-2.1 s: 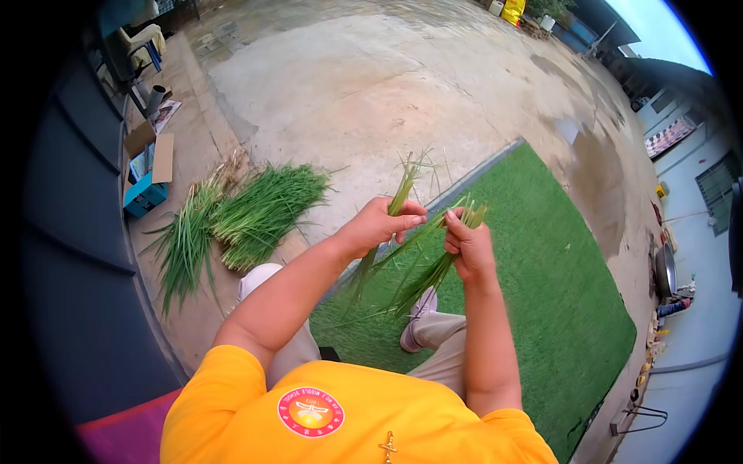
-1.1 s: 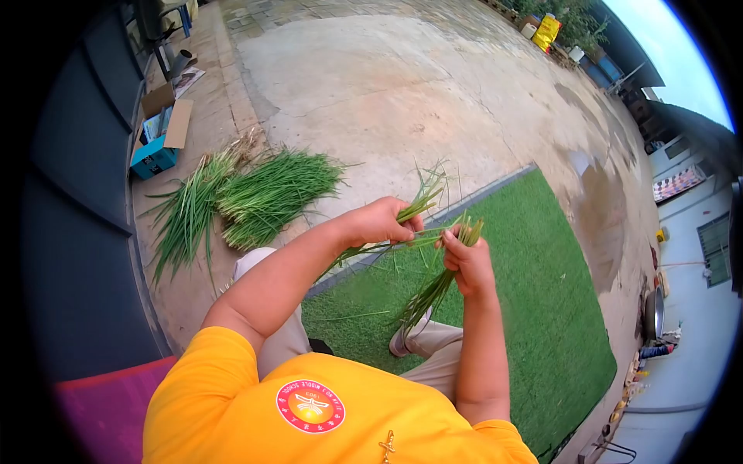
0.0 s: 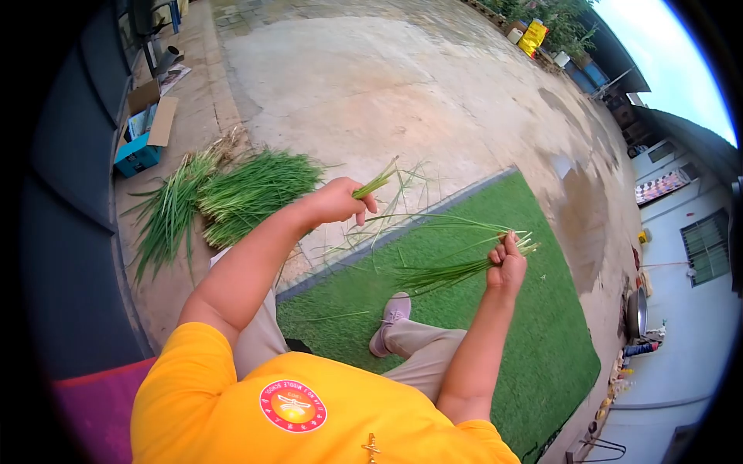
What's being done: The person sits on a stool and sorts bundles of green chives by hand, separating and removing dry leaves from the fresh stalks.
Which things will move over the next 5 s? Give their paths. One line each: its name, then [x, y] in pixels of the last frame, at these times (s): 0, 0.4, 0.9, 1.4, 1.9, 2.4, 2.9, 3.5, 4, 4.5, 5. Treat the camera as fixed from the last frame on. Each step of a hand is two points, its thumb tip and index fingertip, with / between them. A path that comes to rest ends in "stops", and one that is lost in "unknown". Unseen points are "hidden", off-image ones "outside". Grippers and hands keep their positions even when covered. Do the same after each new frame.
thick bunch of cleaned green chives: [470, 267] [431, 266] [451, 254] [485, 246] [428, 250] [419, 258] [427, 256] [433, 255] [476, 265] [483, 264] [485, 267]
thin bunch of green chives: [348, 198] [386, 227] [372, 222] [275, 169] [364, 244] [373, 258] [374, 245] [367, 247] [277, 183] [289, 185] [293, 194]
left hand: [362, 213]/[372, 215] [415, 231]/[418, 223] [404, 230]/[402, 239] [304, 155]/[305, 161] [391, 244]/[397, 247] [399, 260]/[404, 266] [401, 236]/[406, 238] [395, 238]/[396, 249] [303, 167]/[303, 174] [315, 189]/[315, 194] [317, 199]/[317, 209]
right hand: [511, 233]/[510, 233] [443, 224]/[444, 226] [484, 213]/[477, 211] [541, 245]/[535, 237] [435, 201]/[426, 205] [415, 217]/[411, 221] [427, 212]/[426, 219] [451, 209]/[446, 207] [514, 227]/[509, 224] [520, 229]/[516, 230] [532, 239]/[528, 238]

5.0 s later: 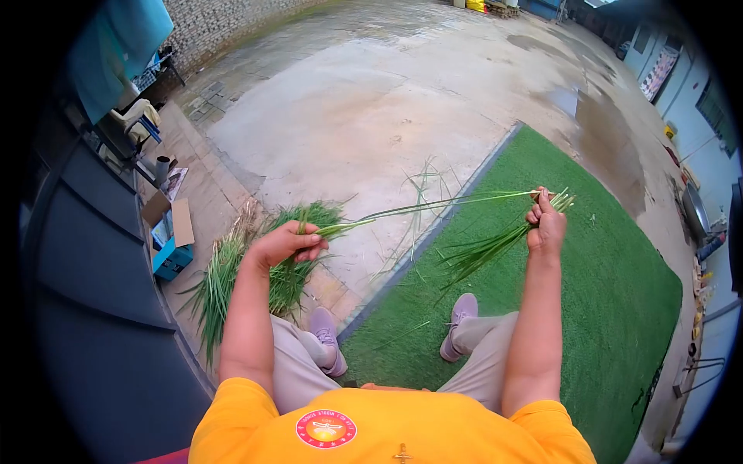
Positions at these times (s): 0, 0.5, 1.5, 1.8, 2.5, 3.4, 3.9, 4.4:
thick bunch of cleaned green chives: [509, 238] [506, 232] [423, 253] [425, 253] [431, 254] [439, 262] [469, 243] [506, 233]
thin bunch of green chives: [297, 246] [277, 233] [369, 237] [370, 238] [367, 241] [385, 239] [375, 245] [347, 232]
left hand: [319, 242]/[324, 250] [296, 231]/[304, 237] [394, 244]/[389, 239] [399, 243]/[395, 242] [390, 239]/[390, 239] [417, 238]/[423, 230] [401, 246]/[405, 249] [370, 236]/[378, 237]
right hand: [543, 190]/[540, 190] [547, 191]/[544, 193] [415, 207]/[417, 211] [416, 208]/[418, 214] [400, 231]/[407, 233] [431, 214]/[421, 212] [494, 187]/[484, 186] [544, 186]/[535, 183]

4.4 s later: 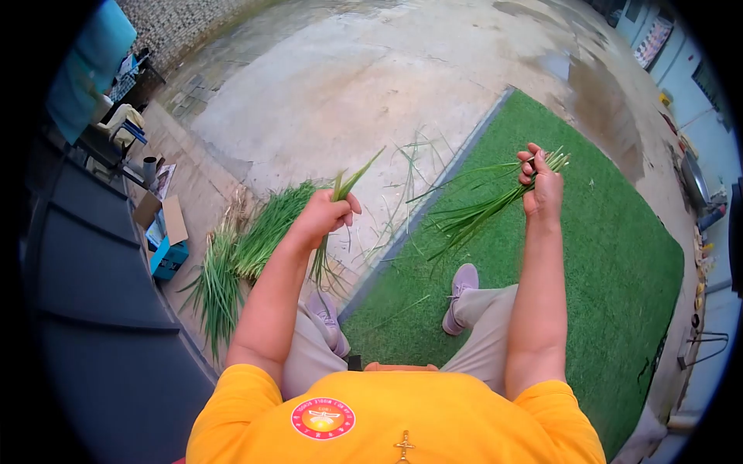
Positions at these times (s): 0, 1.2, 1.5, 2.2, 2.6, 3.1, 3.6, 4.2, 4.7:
thick bunch of cleaned green chives: [502, 202] [453, 211] [433, 222] [423, 231] [423, 224] [433, 221] [497, 204] [513, 194] [405, 240]
thin bunch of green chives: [332, 211] [319, 221] [349, 221] [336, 224] [298, 203] [354, 228] [322, 230] [305, 212] [367, 251]
left hand: [357, 214]/[365, 214] [332, 189]/[344, 188] [380, 195]/[384, 195] [365, 211]/[363, 215] [314, 165]/[307, 149] [387, 217]/[390, 222] [353, 222]/[360, 226] [325, 179]/[320, 165] [387, 226]/[395, 220]
right hand: [540, 151]/[530, 147] [448, 152]/[447, 154] [408, 179]/[411, 179] [389, 217]/[385, 206] [394, 200]/[397, 194] [424, 167]/[423, 170] [529, 152]/[525, 153] [542, 152]/[535, 150] [366, 202]/[370, 200]

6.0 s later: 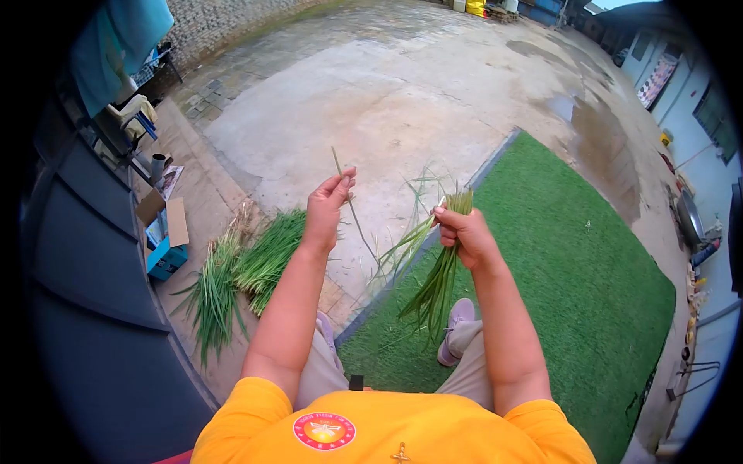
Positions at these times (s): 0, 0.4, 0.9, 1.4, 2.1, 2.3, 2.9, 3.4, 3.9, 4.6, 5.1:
thick bunch of cleaned green chives: [447, 255] [445, 270] [479, 247] [494, 247] [490, 245] [485, 241] [464, 241] [450, 243] [463, 222] [460, 226] [475, 222]
thin bunch of green chives: [352, 206] [404, 266] [408, 236] [435, 229] hidden hidden hidden hidden hidden hidden hidden
left hand: [348, 179]/[353, 171] [418, 244]/[424, 254] [398, 243]/[400, 258] [377, 254]/[385, 260] [370, 211]/[371, 216] [416, 258]/[420, 257] [427, 264]/[427, 263] [399, 251]/[395, 251] [381, 307]/[385, 297] [436, 283]/[446, 291] [365, 311]/[368, 308]
right hand: [436, 211]/[438, 213] [422, 224]/[426, 227] [489, 194]/[494, 199] [516, 191]/[519, 196] [528, 192]/[528, 196] [524, 190]/[523, 194] [497, 190]/[496, 193] [481, 193]/[479, 198] [523, 190]/[519, 193] [518, 188]/[512, 192] [538, 196]/[532, 198]

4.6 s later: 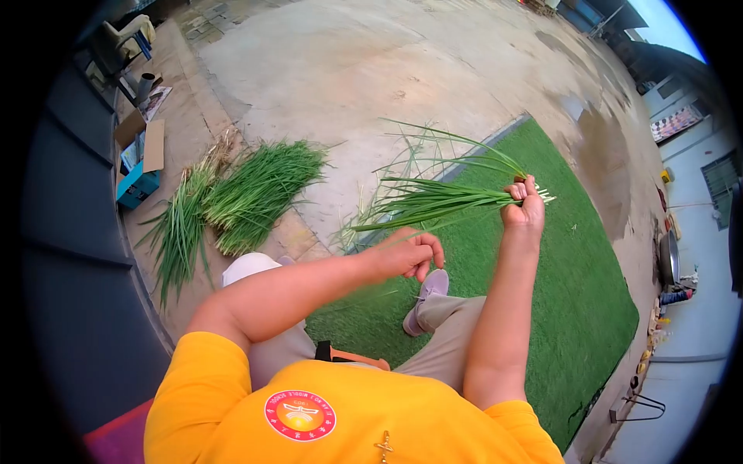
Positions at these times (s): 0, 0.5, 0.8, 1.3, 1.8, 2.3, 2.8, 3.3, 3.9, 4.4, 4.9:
thick bunch of cleaned green chives: [462, 197] [477, 197] [482, 198] [473, 201] [482, 207] [484, 212] [474, 215] [489, 214] [482, 219] [490, 218] [473, 221]
left hand: [430, 256]/[439, 267] [342, 269]/[345, 266] [360, 186]/[360, 176] [397, 183]/[395, 184] [373, 170]/[371, 175] [376, 162]/[384, 168] [384, 191]/[382, 196] [327, 163]/[330, 159] [430, 232]/[430, 228] [370, 173]/[356, 176] [424, 211]/[435, 258]
right hand: [532, 175]/[526, 178] [549, 190]/[543, 191] [551, 191]/[545, 192] [544, 185]/[538, 186] [551, 188]/[545, 187] [556, 185]/[551, 184] [546, 180]/[541, 182] [558, 187]/[554, 188] [540, 176]/[538, 181] [558, 186]/[554, 186] [551, 184]/[547, 184]

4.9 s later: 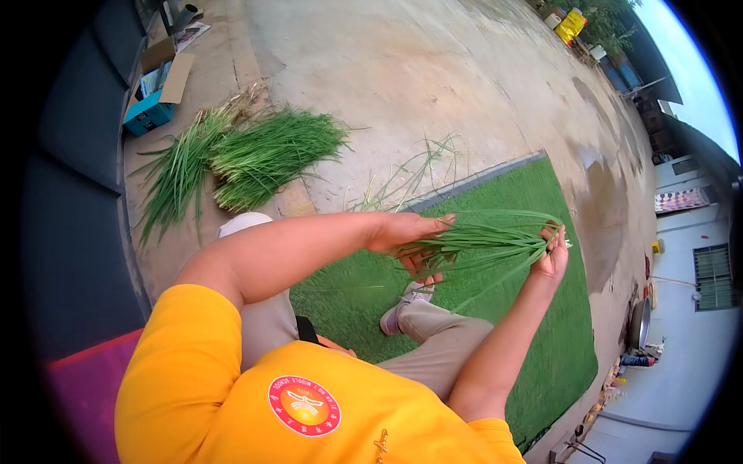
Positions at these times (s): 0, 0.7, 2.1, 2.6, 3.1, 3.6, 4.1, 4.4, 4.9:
thick bunch of cleaned green chives: [488, 240] [497, 256] [424, 264] [82, 248] [210, 284] [216, 272] [183, 261] stops
left hand: [453, 218]/[448, 265] [423, 256]/[428, 267] [471, 277]/[477, 247] [144, 180]/[147, 179] [222, 273]/[219, 279] [234, 273]/[224, 275] [213, 250]/[196, 244] [237, 169]/[236, 159] [239, 176]/[238, 167]
right hand: [563, 225]/[560, 225] [569, 244]/[565, 243] [473, 210]/[466, 212] [487, 248]/[486, 234] [481, 247]/[479, 240] [483, 248]/[480, 242] [479, 244]/[477, 238] [474, 239]/[474, 233] [477, 238]/[474, 233]

